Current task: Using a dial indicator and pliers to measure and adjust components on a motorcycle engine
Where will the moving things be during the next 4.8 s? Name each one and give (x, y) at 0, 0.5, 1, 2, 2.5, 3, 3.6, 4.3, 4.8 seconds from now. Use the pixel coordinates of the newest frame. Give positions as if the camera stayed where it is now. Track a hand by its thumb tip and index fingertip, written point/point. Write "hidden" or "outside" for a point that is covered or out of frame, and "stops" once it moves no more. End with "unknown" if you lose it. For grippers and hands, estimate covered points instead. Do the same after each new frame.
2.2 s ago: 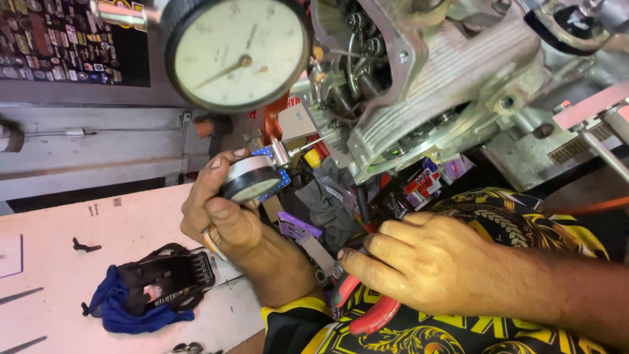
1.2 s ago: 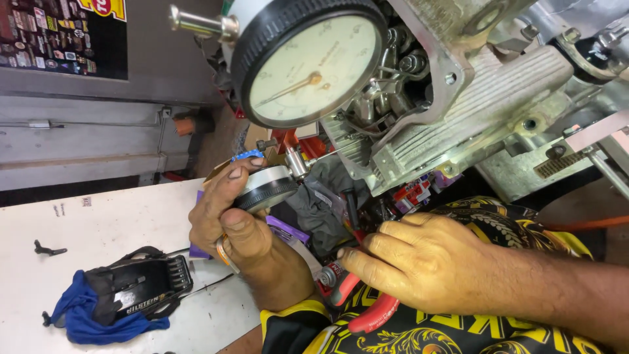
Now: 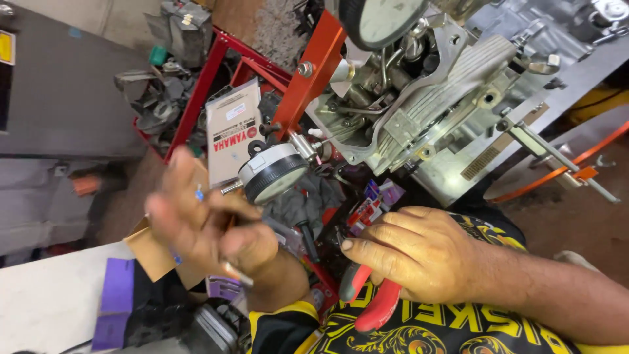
dial indicator with black bezel: (272, 174) (272, 174) (272, 174) (272, 174) (262, 182) (269, 180) (269, 178) (267, 168) (275, 161)
red-handled pliers: (368, 287) (316, 279) (300, 249) (331, 290) (334, 274) (335, 277) (334, 277) (319, 276) (309, 238)
orange hex key: (234, 271) (262, 247) (274, 246) (287, 214) (283, 202) hidden hidden (293, 210) (232, 201)
small metal clamp screw: hidden hidden hidden (310, 237) (301, 212) (299, 218) (301, 216) (314, 200) (312, 171)
left hand: (232, 245)/(165, 203) (283, 231)/(280, 207) (299, 240)/(307, 228) (229, 218)/(296, 183) (224, 206)/(301, 147) (229, 205)/(310, 144) (229, 203)/(312, 143) (224, 201)/(309, 132) (290, 181)/(264, 167)
right hand: (360, 272)/(346, 242) (312, 268)/(305, 242) (294, 238)/(288, 213) (312, 245)/(312, 231) (311, 219)/(326, 141) (307, 225)/(322, 144) (310, 222)/(324, 145) (314, 213)/(326, 209) (317, 177)/(324, 167)

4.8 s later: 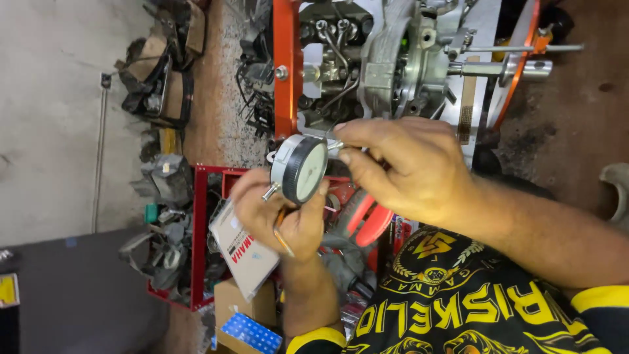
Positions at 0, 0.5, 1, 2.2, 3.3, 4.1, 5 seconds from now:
dial indicator with black bezel: (300, 169) (308, 168) (308, 169) (307, 173) (309, 169) (322, 172) (322, 172)
red-handled pliers: (371, 211) (370, 206) (374, 213) (406, 254) (387, 221) (422, 258) (385, 240)
orange hex key: (280, 231) (276, 234) (274, 239) (271, 240) (272, 238) (270, 251) (357, 323)
small metal clamp screw: (336, 147) (335, 146) (334, 145) (339, 151) (341, 151) (353, 152) (353, 152)
left hand: (323, 182)/(293, 182) (323, 183)/(287, 167) (323, 187)/(286, 164) (319, 185)/(286, 167) (321, 182)/(289, 162) (325, 216)/(267, 174) (396, 286)/(370, 269)
right hand: (345, 151)/(345, 133) (334, 148)/(344, 141) (334, 163)/(345, 147) (360, 188)/(340, 162) (340, 165)/(342, 135) (375, 210)/(371, 195) (408, 268)/(400, 275)

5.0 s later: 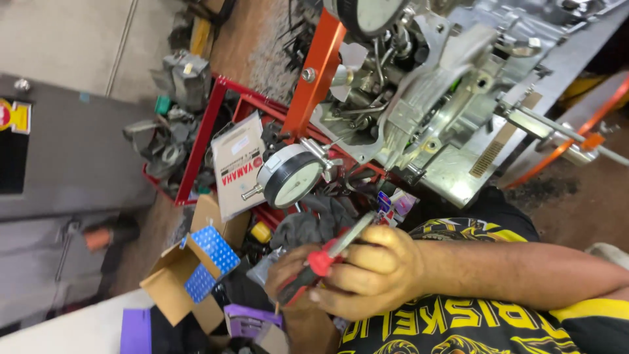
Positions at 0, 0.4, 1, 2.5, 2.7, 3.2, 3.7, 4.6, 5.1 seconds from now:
red-handled pliers: (322, 260) (317, 257) (299, 242) (300, 230) (295, 231) (299, 235) (282, 230) (291, 231) (371, 257)
orange hex key: (277, 305) (275, 317) (255, 328) (272, 306) (261, 300) (268, 246) (238, 240) (232, 263) (296, 293)
left hand: (321, 291)/(310, 265) (324, 268)/(308, 265) (285, 260)/(275, 262) (281, 309)/(260, 301) (238, 297)/(228, 313) (278, 323)/(240, 313) (241, 285)/(230, 280) (150, 329)/(155, 307) (254, 347)/(263, 340)
right hand: (329, 290)/(318, 295) (323, 263)/(308, 238) (292, 296)/(265, 283) (294, 283)/(260, 279) (290, 295)/(262, 284) (291, 307)/(261, 292) (302, 292)/(271, 277) (311, 276)/(281, 259) (377, 311)/(347, 311)

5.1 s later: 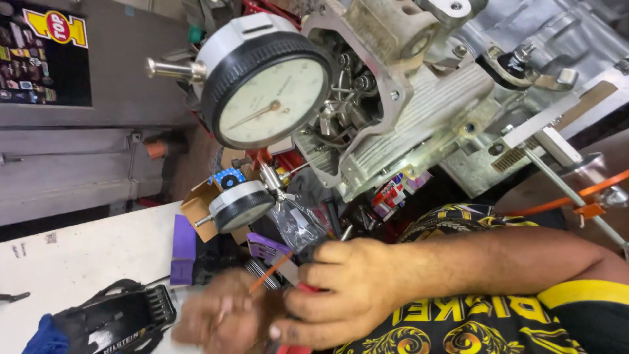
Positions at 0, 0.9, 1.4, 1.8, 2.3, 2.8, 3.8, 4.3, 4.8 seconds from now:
dial indicator with black bezel: (241, 206) (256, 216) (255, 216) (251, 206) (251, 206) (251, 206) (251, 206) (266, 219) (261, 197)
red-handled pliers: (310, 285) outside (412, 342) outside outside hidden hidden hidden hidden
orange hex key: (268, 273) (357, 202) (345, 202) (347, 196) (372, 220) (483, 266) hidden hidden hidden
left hand: (224, 313)/(234, 307) (334, 167)/(319, 159) (333, 164)/(332, 163) (336, 177)/(319, 166) (349, 195)/(349, 193) (425, 234)/(435, 237) outside (276, 221)/(225, 255) (282, 196)/(220, 234)
right hand: (295, 337)/(272, 331) outside/(412, 313) (426, 340)/(408, 300) outside outside outside outside/(619, 324) outside outside

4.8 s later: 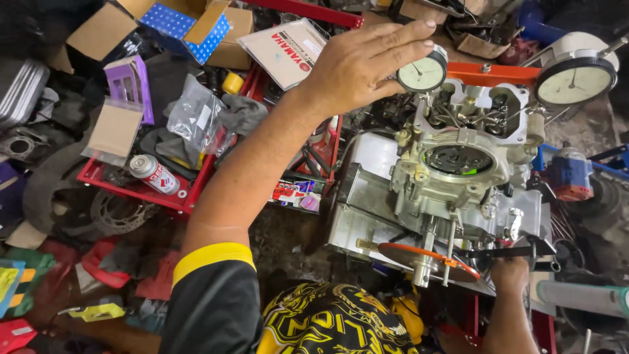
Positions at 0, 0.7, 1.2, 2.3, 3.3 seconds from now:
left hand: (406, 85)/(429, 42) (408, 91)/(428, 50) (411, 93)/(430, 50) (412, 95)/(435, 54) (411, 105)/(426, 49)
right hand: (501, 254)/(503, 254) (483, 258)/(496, 247) (493, 266)/(500, 259) (495, 270)/(512, 259) (499, 263)/(516, 257)

